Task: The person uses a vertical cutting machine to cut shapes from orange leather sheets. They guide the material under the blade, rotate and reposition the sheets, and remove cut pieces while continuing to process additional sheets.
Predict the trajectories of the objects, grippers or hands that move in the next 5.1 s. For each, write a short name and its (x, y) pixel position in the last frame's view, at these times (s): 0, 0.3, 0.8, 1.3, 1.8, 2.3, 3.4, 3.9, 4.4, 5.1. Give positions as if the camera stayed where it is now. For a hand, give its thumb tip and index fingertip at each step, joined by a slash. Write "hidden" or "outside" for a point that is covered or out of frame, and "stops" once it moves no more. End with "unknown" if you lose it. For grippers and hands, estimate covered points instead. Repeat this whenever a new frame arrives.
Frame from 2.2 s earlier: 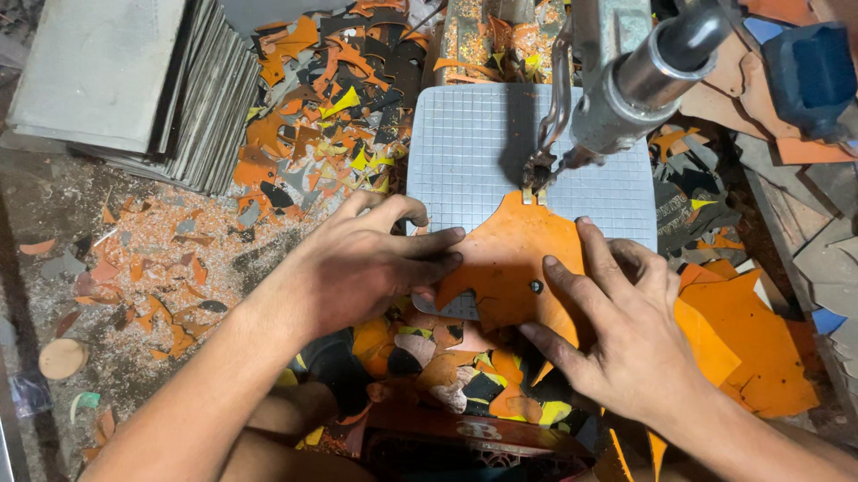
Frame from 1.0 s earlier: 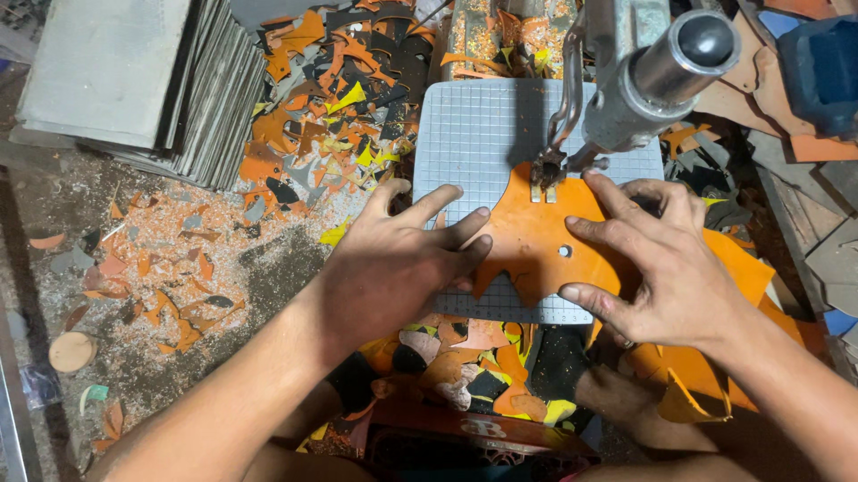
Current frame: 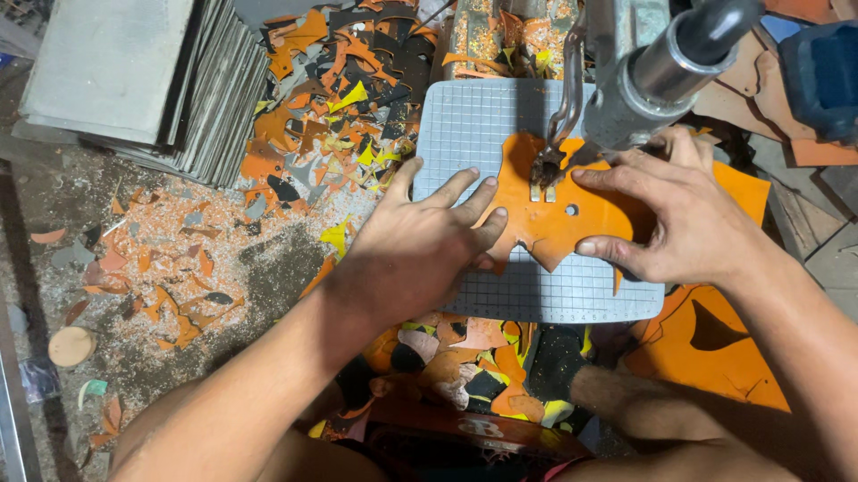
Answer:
large jagged orange leather sheet: (603, 214) (598, 198) (586, 174) (563, 141) (544, 128) (525, 120) (462, 119) (445, 113) (439, 104) (440, 99)
left hand: (480, 265)/(498, 220) (484, 261)/(500, 212) (512, 259)/(507, 205) (533, 255)/(512, 199) (544, 251)/(514, 193) (486, 219)/(494, 193) (505, 229)/(484, 204) (528, 229)/(488, 203) (526, 217)/(491, 188) (514, 211)/(493, 183)
right hand: (587, 259)/(584, 180) (591, 245)/(592, 169) (601, 217)/(609, 146) (605, 191)/(618, 139) (608, 123)/(618, 100) (602, 121)/(625, 103) (583, 226)/(601, 194) (556, 226)/(571, 199) (557, 217)/(565, 186) (573, 233)/(567, 179)

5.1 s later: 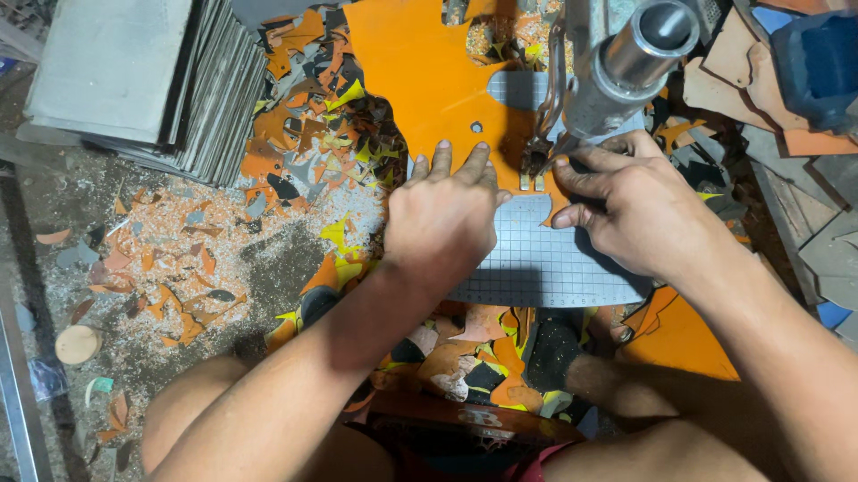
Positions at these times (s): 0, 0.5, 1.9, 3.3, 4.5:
large jagged orange leather sheet: (432, 91) (434, 84) (634, 201) (641, 234) (583, 241)
left hand: (504, 199)/(484, 173) (504, 193)/(487, 176) (500, 266)/(497, 226) (471, 247)/(506, 230) (509, 246)/(473, 181)
right hand: (563, 221)/(556, 168) (566, 213)/(561, 170) (627, 253)/(628, 181) (594, 283)/(638, 186) (557, 298)/(581, 220)

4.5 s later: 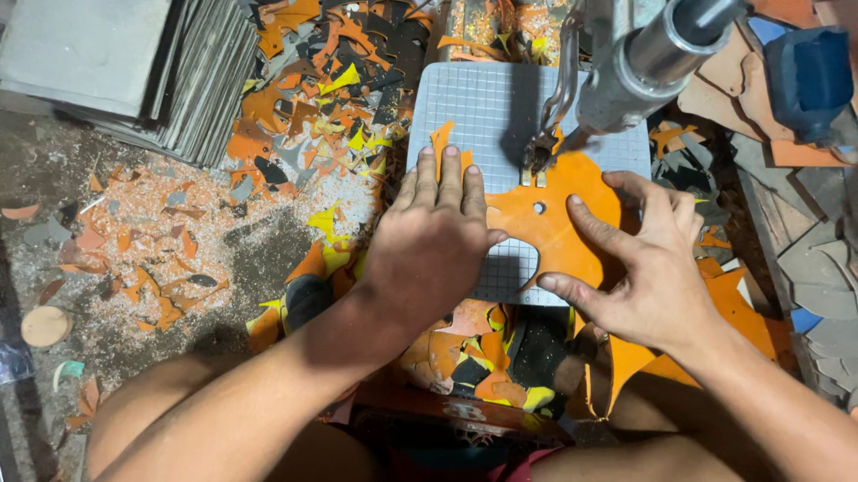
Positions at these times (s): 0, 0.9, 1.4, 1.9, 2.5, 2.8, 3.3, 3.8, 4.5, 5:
large jagged orange leather sheet: (576, 234) (576, 215) (573, 205) (573, 208) (570, 225) (561, 229) (548, 231) (537, 228) (501, 229) (500, 219)
left hand: (502, 237)/(468, 169) (501, 213)/(460, 148) (500, 197)/(459, 133) (500, 171)/(475, 108) (500, 159)/(496, 91) (501, 153)/(499, 104) (489, 134)/(488, 127) (464, 319)/(474, 285) (468, 325)/(455, 259) (473, 292)/(460, 233)
right hand: (548, 291)/(575, 214) (558, 254)/(567, 166) (558, 244)/(568, 155) (536, 241)/(576, 161) (564, 325)/(578, 183) (535, 317)/(577, 187) (500, 297)/(575, 185) (516, 268)/(579, 194) (604, 274)/(594, 231) (597, 287)/(572, 259)

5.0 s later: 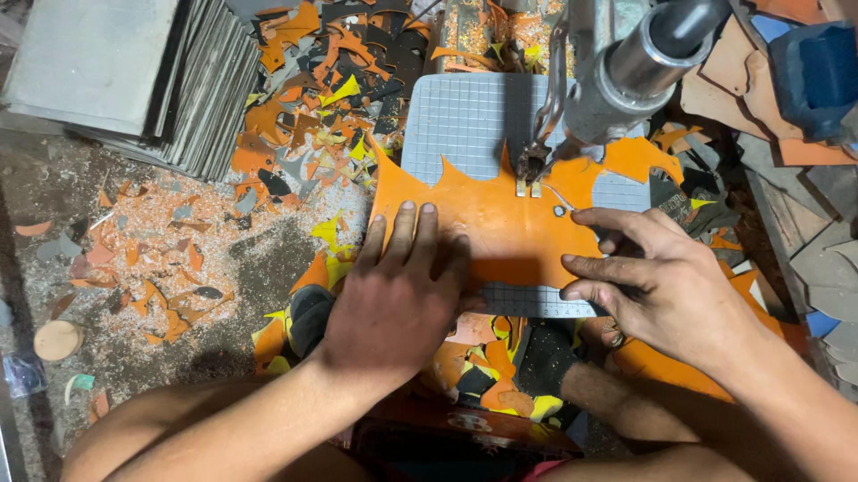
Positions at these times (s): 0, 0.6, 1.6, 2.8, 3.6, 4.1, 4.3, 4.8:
large jagged orange leather sheet: (496, 228) (489, 214) (485, 161) (503, 79) (502, 77) (535, 68) (552, 67) (570, 89)
left hand: (471, 301)/(456, 243) (484, 280)/(467, 227) (465, 221)/(464, 167) (482, 138)/(494, 98) (481, 186)/(483, 144) (491, 167)/(490, 138) (499, 148)/(507, 113) (501, 169)/(522, 134)
right hand: (596, 294)/(571, 266) (590, 274)/(571, 250) (558, 235)/(563, 210) (534, 204)/(554, 181) (570, 231)/(576, 160) (550, 235)/(583, 160) (536, 224)/(580, 155) (560, 226)/(583, 177)

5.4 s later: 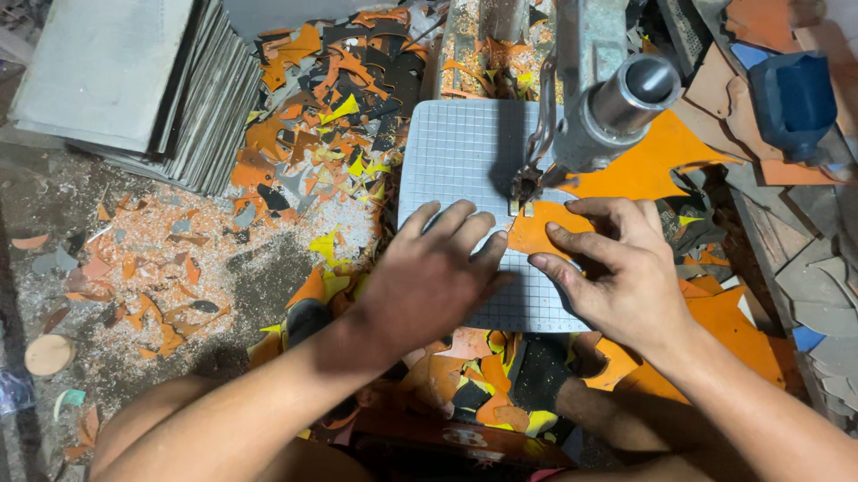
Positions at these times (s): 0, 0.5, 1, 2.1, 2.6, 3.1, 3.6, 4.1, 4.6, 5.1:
large jagged orange leather sheet: (643, 167) (639, 174) (647, 173) (652, 152) (661, 132) (646, 104) (632, 105) (630, 115) (632, 112) (627, 107)
small rounded orange leather cutout: (547, 228) (544, 230) (541, 225) (546, 209) (552, 198) (561, 203) (572, 196) (566, 212) (563, 235) hidden
left hand: (505, 284)/(498, 238) (514, 292)/(485, 261) (529, 295)/(487, 248) (494, 248)/(495, 196) (500, 232)/(493, 187) (508, 94)/(519, 73) (531, 111)/(518, 94) (504, 128)/(493, 128) (513, 126)/(499, 127) (495, 130)/(486, 126)
right hand: (541, 267)/(551, 234) (534, 266)/(549, 235) (528, 254)/(544, 226) (554, 228)/(550, 203) (555, 217)/(551, 190) (547, 225)/(552, 193) (577, 227)/(577, 217) (575, 269)/(574, 237) (563, 283)/(566, 239) (657, 124)/(710, 89)

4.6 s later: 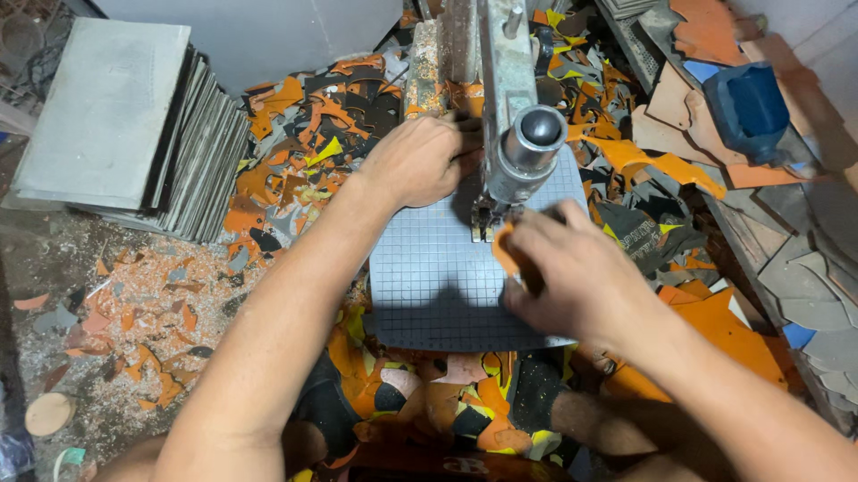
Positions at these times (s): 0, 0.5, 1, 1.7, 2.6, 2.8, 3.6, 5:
large jagged orange leather sheet: (566, 134) (563, 130) (544, 121) (444, 99) (413, 266) (414, 257) (402, 221) (403, 213)
left hand: (464, 155)/(454, 157) (449, 160)/(443, 157) (444, 144)/(457, 127) (413, 66)/(403, 36) (363, 362)/(384, 266) (344, 343)/(389, 288) (334, 295)/(366, 241) (314, 283)/(364, 237)
right hand: (514, 291)/(512, 251) (589, 143)/(637, 108) (578, 190)/(595, 162) (566, 164)/(571, 125) (518, 298)/(509, 283) (513, 284)/(512, 268) (500, 263)/(508, 246) (502, 257)/(508, 242)

